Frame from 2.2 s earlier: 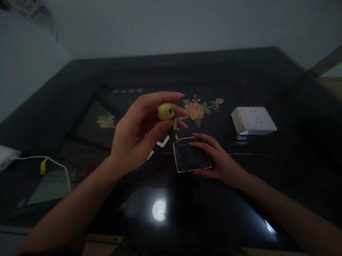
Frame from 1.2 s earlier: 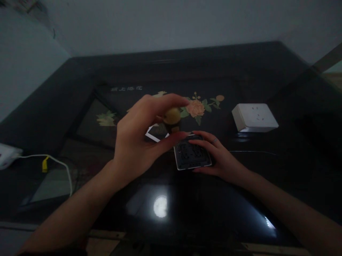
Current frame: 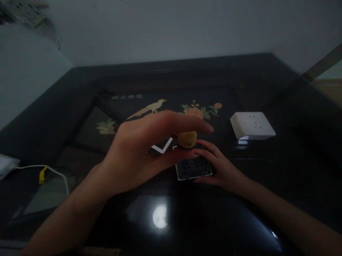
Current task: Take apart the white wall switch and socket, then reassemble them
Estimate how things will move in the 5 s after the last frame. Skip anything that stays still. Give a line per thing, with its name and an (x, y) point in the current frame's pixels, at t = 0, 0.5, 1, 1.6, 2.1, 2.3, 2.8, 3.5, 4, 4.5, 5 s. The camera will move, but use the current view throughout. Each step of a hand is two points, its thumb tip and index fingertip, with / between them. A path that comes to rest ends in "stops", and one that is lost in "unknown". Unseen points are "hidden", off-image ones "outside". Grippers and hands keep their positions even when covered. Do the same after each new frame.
yellow and black screwdriver: (186, 140) (179, 138) (172, 134) (182, 142) (180, 134) (176, 135) (178, 134) (180, 138) (172, 135) (173, 136) (176, 137)
left hand: (195, 156)/(208, 132) (195, 148)/(201, 131) (196, 143)/(191, 131) (190, 159)/(212, 127) (187, 147)/(208, 115) (191, 144)/(196, 128) (190, 146)/(201, 120) (189, 148)/(201, 132) (189, 142)/(191, 128) (186, 148)/(191, 128) (184, 150)/(200, 117)

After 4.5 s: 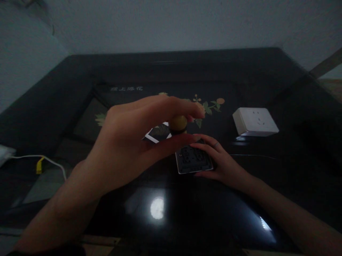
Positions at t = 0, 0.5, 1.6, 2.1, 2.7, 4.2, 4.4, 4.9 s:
yellow and black screwdriver: (178, 125) (180, 127) (172, 129) (173, 132) hidden (121, 102) (123, 115) (133, 120)
left hand: (191, 139)/(198, 117) (188, 140)/(208, 106) (185, 138)/(191, 122) (184, 137)/(192, 120) (184, 145)/(209, 111) (126, 104)/(119, 94) (124, 117)/(120, 111) (130, 122)/(129, 117)

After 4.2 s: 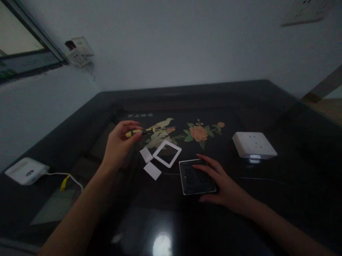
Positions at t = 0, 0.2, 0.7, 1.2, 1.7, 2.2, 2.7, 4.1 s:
yellow and black screwdriver: (140, 132) (138, 139) (145, 143) (144, 143) stops
white rocker key: (146, 154) (146, 154) (146, 154) (146, 154) (149, 165) (165, 188) (167, 170) (167, 170)
white rocker key: (152, 171) (152, 171) (152, 171) (152, 171) (154, 175) (168, 207) (176, 209) (176, 209)
left hand: (142, 132)/(138, 124) (138, 141)/(135, 135) (142, 145)/(142, 140) (141, 143)/(144, 140) (159, 164)/(157, 145) (174, 194)/(175, 165) (188, 200)/(189, 163) (193, 197)/(196, 169)
right hand: (199, 200)/(193, 168) (199, 193)/(191, 169) (200, 193)/(193, 171) (200, 194)/(195, 175) (203, 190)/(202, 175) (200, 194)/(196, 174) (201, 192)/(200, 177) (202, 193)/(197, 175)

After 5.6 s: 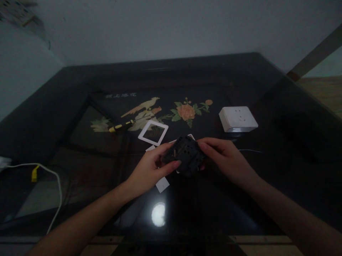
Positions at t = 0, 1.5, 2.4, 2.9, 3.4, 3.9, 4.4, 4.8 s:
dark grey switch module: (185, 156) (181, 156) (185, 159) (185, 161) (194, 186) (195, 199) (192, 190) (150, 148)
left hand: (181, 162)/(182, 146) (170, 145)/(174, 146) (173, 150)/(177, 149) (174, 151)/(178, 151) (185, 167)/(191, 167) (191, 180)/(196, 178) (188, 182)/(191, 157) (144, 148)/(145, 134)
right hand: (196, 146)/(187, 149) (191, 178)/(186, 150) (192, 169)/(191, 153) (193, 156)/(193, 156) (191, 164)/(185, 159) (191, 176)/(187, 182) (196, 168)/(189, 170) (169, 139)/(170, 140)

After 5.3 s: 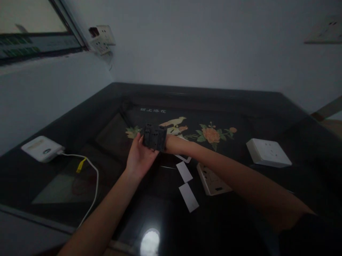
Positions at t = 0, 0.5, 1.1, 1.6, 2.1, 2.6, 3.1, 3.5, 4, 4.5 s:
dark grey switch module: (154, 137) (145, 141) (177, 193) (188, 177) (174, 163) (169, 158) (174, 158) (190, 173) (193, 187) (194, 190)
white rocker key: (184, 171) (184, 171) (184, 171) (184, 171) (184, 171) (187, 174) (190, 177) (220, 174) (207, 183) (201, 186)
left hand: (142, 133)/(149, 132) (136, 134)/(142, 133) (176, 160)/(178, 166) (188, 169)/(187, 158) (179, 161)/(172, 146) (163, 152)/(167, 141) (166, 149)/(171, 139) (184, 162)/(188, 148) (191, 179)/(198, 160) (188, 175)/(200, 163)
right hand: (154, 151)/(152, 145) (159, 147)/(157, 142) (181, 204)/(179, 175) (203, 179)/(202, 160) (206, 185)/(198, 178) (188, 182)/(175, 169) (191, 182)/(180, 167) (224, 186)/(218, 161) (212, 208)/(213, 169) (207, 209)/(205, 173)

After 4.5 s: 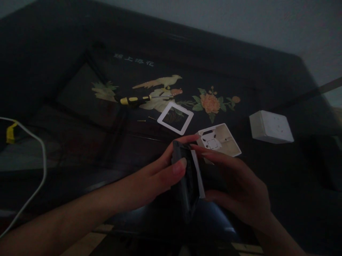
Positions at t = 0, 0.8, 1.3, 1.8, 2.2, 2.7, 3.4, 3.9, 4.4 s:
dark grey switch module: (186, 179) (182, 176) (187, 171) (185, 172) (187, 172) (196, 169) (230, 159) (226, 165) (213, 172)
white rocker key: (198, 174) (199, 173) (203, 176) (204, 179) (208, 179) (219, 175) (264, 161) (257, 166) (238, 178)
white rocker key: hidden hidden hidden hidden hidden hidden (169, 176) (184, 184) (185, 168)
left hand: (180, 161)/(198, 138) (203, 190)/(199, 136) (207, 197)/(205, 145) (204, 195)/(204, 148) (204, 199)/(205, 150) (206, 194)/(190, 132) (162, 182)/(176, 164) (178, 178)/(186, 180) (183, 160)/(190, 148)
right hand: (200, 197)/(207, 156) (191, 190)/(194, 156) (190, 176)/(191, 160) (190, 177)/(195, 161) (190, 178)/(200, 155) (200, 172)/(203, 156) (240, 157)/(240, 142) (235, 162)/(233, 146) (212, 180)/(220, 154)

